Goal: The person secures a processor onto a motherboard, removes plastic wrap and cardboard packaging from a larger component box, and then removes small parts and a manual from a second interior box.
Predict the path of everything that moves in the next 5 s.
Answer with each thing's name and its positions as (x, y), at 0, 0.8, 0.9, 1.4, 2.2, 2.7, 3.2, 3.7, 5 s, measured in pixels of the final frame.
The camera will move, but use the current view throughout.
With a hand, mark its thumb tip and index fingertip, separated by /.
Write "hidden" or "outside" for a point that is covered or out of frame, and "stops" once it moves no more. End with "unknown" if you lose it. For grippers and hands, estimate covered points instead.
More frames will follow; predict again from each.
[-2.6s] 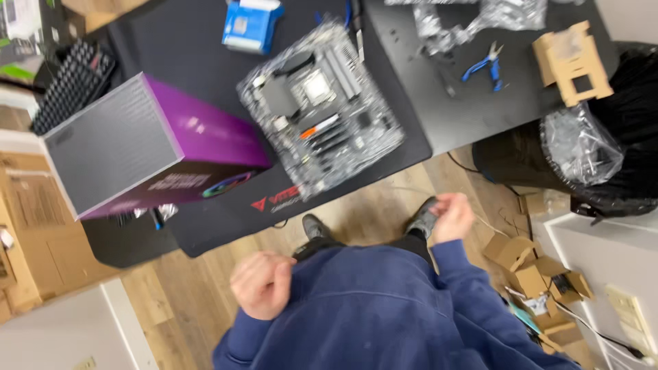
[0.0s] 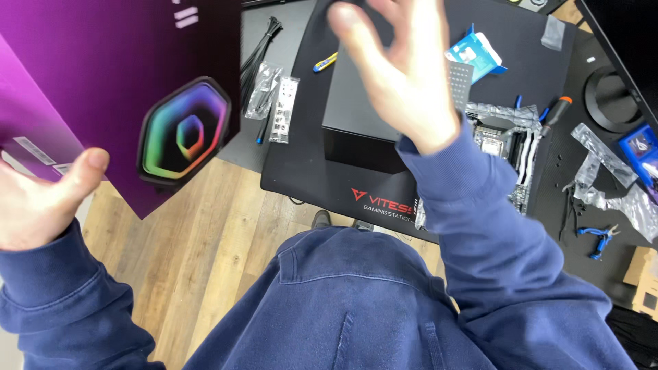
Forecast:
purple cardboard box sleeve: (129, 87) outside outside outside (369, 23) stops
black Core II cardboard box: (375, 103) (375, 103) (375, 103) (375, 103) (375, 103) (385, 98) (373, 115) (352, 150) (370, 147)
left hand: (99, 145)/(54, 126) outside outside outside (304, 1)/outside (330, 105)/(332, 63) (330, 139)/(334, 114) (322, 194)/(321, 178) (344, 147)/(332, 144)

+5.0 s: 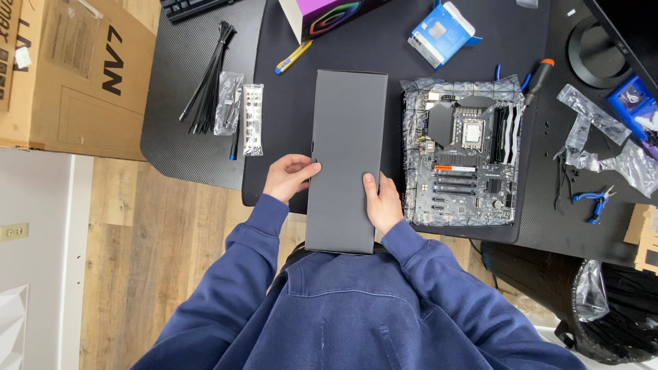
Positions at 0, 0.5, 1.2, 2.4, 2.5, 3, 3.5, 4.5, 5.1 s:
black Core II cardboard box: (347, 161) (346, 161) (343, 161) (339, 161) (340, 162) (333, 165) stops
left hand: (321, 164)/(309, 160) (303, 160)/(302, 154) (306, 157)/(310, 165) (318, 158)/(322, 169) (319, 157)/(323, 169) (318, 158)/(322, 170) (322, 158)/(326, 169) stops
right hand: (365, 168)/(373, 166) (365, 169)/(373, 167) (307, 161)/(343, 111) (312, 153)/(329, 111) (315, 154)/(329, 112) (303, 162)/(354, 109) (309, 158)/(352, 109) (305, 166)/(357, 120) (306, 176)/(357, 121)

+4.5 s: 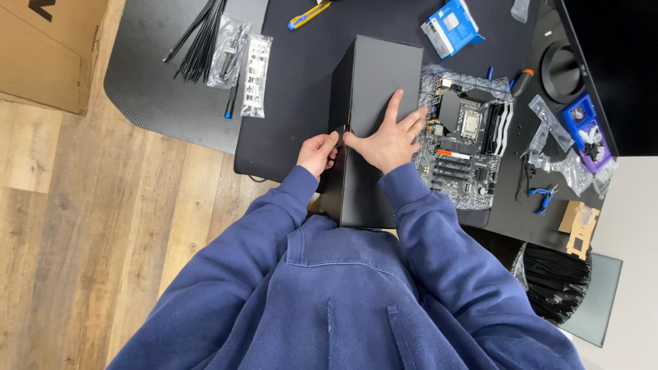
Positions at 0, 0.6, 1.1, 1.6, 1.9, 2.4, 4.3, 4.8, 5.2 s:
black Core II cardboard box: (374, 132) (376, 130) (372, 129) (403, 132) (402, 134) (376, 135) (337, 113) (331, 101) (326, 95)
gray foam sheet: hidden hidden hidden hidden hidden (346, 127) (332, 142) (331, 135) (330, 128)
left hand: (337, 134)/(339, 145) (339, 134)/(341, 145) (340, 133)/(342, 144) (339, 133)/(341, 143) (365, 147)/(339, 145) (285, 170)/(292, 175) (269, 149)/(242, 147) (267, 153)/(240, 155) (272, 155)/(242, 156)
right hand: (341, 132)/(402, 92) (340, 143)/(401, 93) (367, 139)/(414, 86) (488, 141)/(490, 139) (473, 137)/(472, 149) (468, 88)/(521, 104) unknown

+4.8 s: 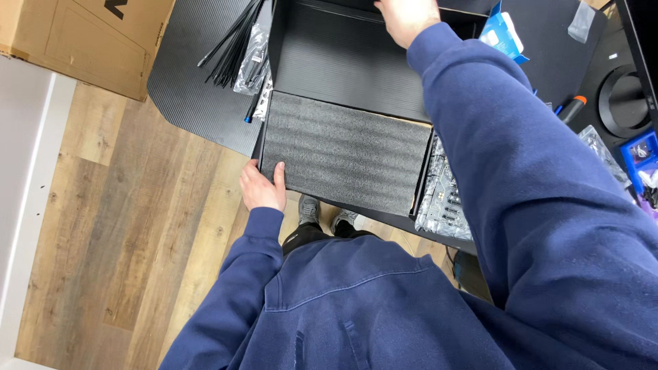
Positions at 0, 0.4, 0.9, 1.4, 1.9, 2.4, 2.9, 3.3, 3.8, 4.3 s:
black Core II cardboard box: (352, 118) (347, 111) (356, 105) (364, 101) stops
gray foam sheet: (345, 152) (345, 145) (348, 146) (368, 108) (371, 50) (364, 47) stops
large clear accessory bag: hidden hidden hidden (364, 151) (364, 151) (364, 151) (364, 151) (347, 145) (368, 142) (387, 185)
left hand: (280, 164)/(256, 162) (286, 166)/(258, 164) (305, 188)/(291, 165) (298, 100)/(305, 94) (342, 22)/outside (371, 63)/(366, 27) (354, 67)/(353, 46) (306, 203)/(306, 202) (321, 204)/(318, 186) (376, 181)/(379, 178)

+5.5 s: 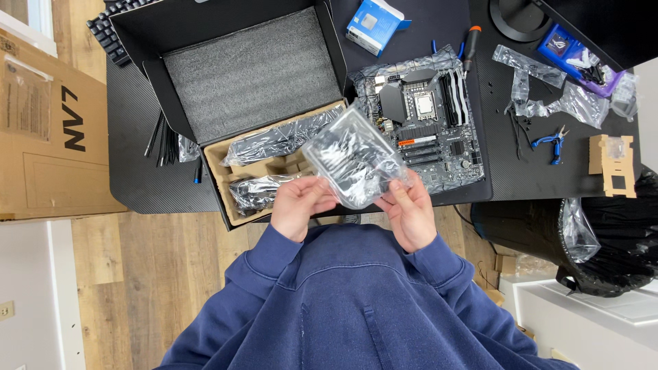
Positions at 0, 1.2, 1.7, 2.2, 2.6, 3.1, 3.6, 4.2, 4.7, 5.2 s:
large clear accessory bag: (355, 159) (344, 184) (353, 194) (362, 198) (365, 194) (371, 195) (371, 192) (371, 192) (357, 194) (361, 194)
bagged black cooler backplate: (352, 154) hidden hidden hidden hidden hidden hidden (379, 187) (370, 185) (380, 186)
left hand: (328, 180)/(330, 183) (361, 198)/(352, 217) (368, 204)/(361, 220) (371, 203)/(367, 220) (374, 217)/(367, 219) (372, 200)/(367, 220) (359, 203)/(347, 223) (345, 204)/(334, 223) (358, 215)/(340, 236) (362, 212)/(345, 239)
right hand: (394, 182)/(393, 169) (352, 218)/(362, 224) (365, 210)/(376, 229) (378, 205)/(381, 224) (369, 213)/(373, 219) (365, 204)/(378, 228) (401, 196)/(403, 219) (419, 190)/(421, 207) (385, 197)/(398, 192) (384, 199)/(386, 205)

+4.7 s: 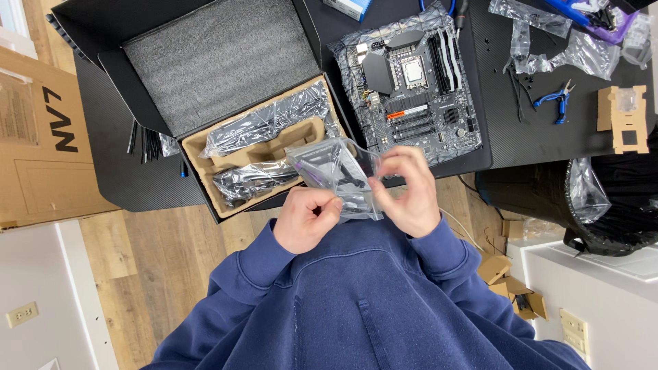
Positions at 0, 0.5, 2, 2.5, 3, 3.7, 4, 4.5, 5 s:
large clear accessory bag: (337, 178) (339, 179) (319, 142) (323, 118) (315, 158) (250, 208) (260, 206) (240, 199) (251, 201)
bagged black cooler backplate: (344, 170) (352, 171) outside outside hidden hidden hidden hidden hidden
left hand: (340, 200)/(322, 224) (342, 197)/(326, 227) (326, 168)/(323, 203) (322, 143)/(312, 184) (304, 190)/(288, 213) (213, 175)/(244, 205) (225, 182)/(255, 192) (186, 169)/(233, 167) (196, 173)/(236, 167)
right hand: (368, 178)/(381, 172) (363, 182)/(366, 188) outside (412, 5)/(389, 7) (349, 165)/(342, 143) (275, 226)/(274, 197) (250, 243)/(270, 222) (227, 248)/(231, 238) (280, 218)/(274, 219)

